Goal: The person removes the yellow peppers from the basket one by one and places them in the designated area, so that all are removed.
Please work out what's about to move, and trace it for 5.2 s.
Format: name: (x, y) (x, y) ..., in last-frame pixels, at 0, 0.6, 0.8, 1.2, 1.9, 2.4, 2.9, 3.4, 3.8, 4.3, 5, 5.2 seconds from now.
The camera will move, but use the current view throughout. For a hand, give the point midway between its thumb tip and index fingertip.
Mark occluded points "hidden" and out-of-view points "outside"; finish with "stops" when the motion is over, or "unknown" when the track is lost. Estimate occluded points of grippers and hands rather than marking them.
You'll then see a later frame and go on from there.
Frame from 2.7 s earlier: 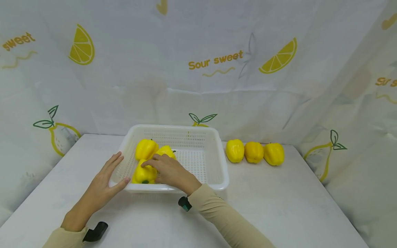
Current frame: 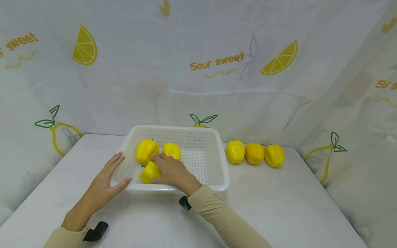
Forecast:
yellow bell pepper: (152, 172) (155, 173) (156, 173) (155, 172) (155, 167) (155, 166) (154, 164) (161, 163) (170, 163) (180, 163) (192, 162) (194, 162)
right hand: (155, 170) (154, 175) (155, 175) (156, 172) (159, 168) (158, 166) (156, 163) (163, 162) (171, 162) (181, 162) (192, 161) (195, 160)

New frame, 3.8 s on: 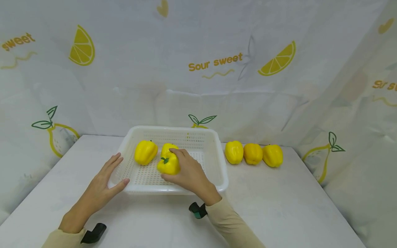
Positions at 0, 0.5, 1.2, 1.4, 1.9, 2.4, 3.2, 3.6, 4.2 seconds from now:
yellow bell pepper: (169, 164) (179, 164) (191, 163) (193, 163) (206, 158) (219, 155) (235, 155) (237, 159) (238, 165)
right hand: (170, 163) (180, 163) (191, 162) (194, 161) (207, 156) (221, 152) (238, 150) (241, 152) (242, 157)

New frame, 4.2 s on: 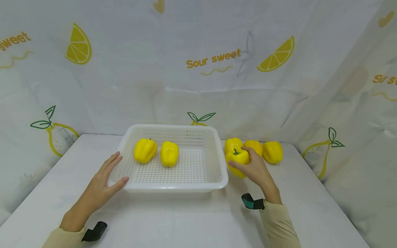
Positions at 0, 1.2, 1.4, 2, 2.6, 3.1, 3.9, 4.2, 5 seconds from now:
yellow bell pepper: (238, 162) (240, 171) stops
right hand: (242, 154) (243, 163) (244, 163) (244, 165) (244, 164) (245, 160) (236, 154) (228, 154) (208, 143)

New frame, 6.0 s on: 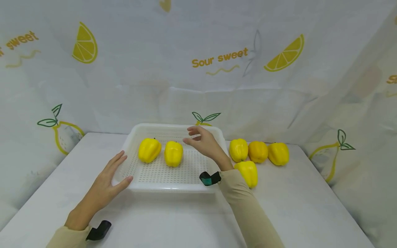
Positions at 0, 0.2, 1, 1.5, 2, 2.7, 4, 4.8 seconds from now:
right hand: (190, 135) (187, 134) (177, 143) (174, 147) (175, 150) (172, 156) (177, 158) (171, 152)

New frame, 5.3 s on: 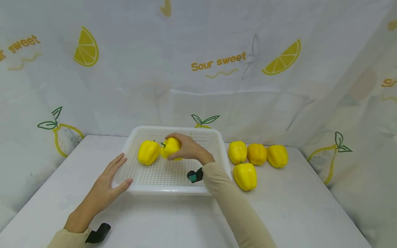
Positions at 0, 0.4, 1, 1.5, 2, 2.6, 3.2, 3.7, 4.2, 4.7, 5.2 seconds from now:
yellow bell pepper: (173, 149) (176, 144) (186, 141) (198, 141) (209, 142) (225, 147) (239, 153) (252, 156) (263, 159) (267, 164) (266, 169)
right hand: (171, 149) (174, 144) (185, 140) (197, 138) (209, 138) (226, 143) (240, 149) (255, 150) (266, 153) (270, 157) (271, 161)

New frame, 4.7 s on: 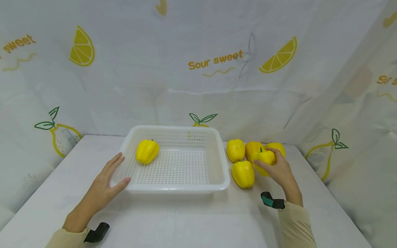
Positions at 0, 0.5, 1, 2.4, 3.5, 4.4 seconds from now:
yellow bell pepper: (264, 162) (264, 167) (264, 171) stops
right hand: (267, 155) (269, 159) (268, 163) (268, 166) (268, 166) (269, 157)

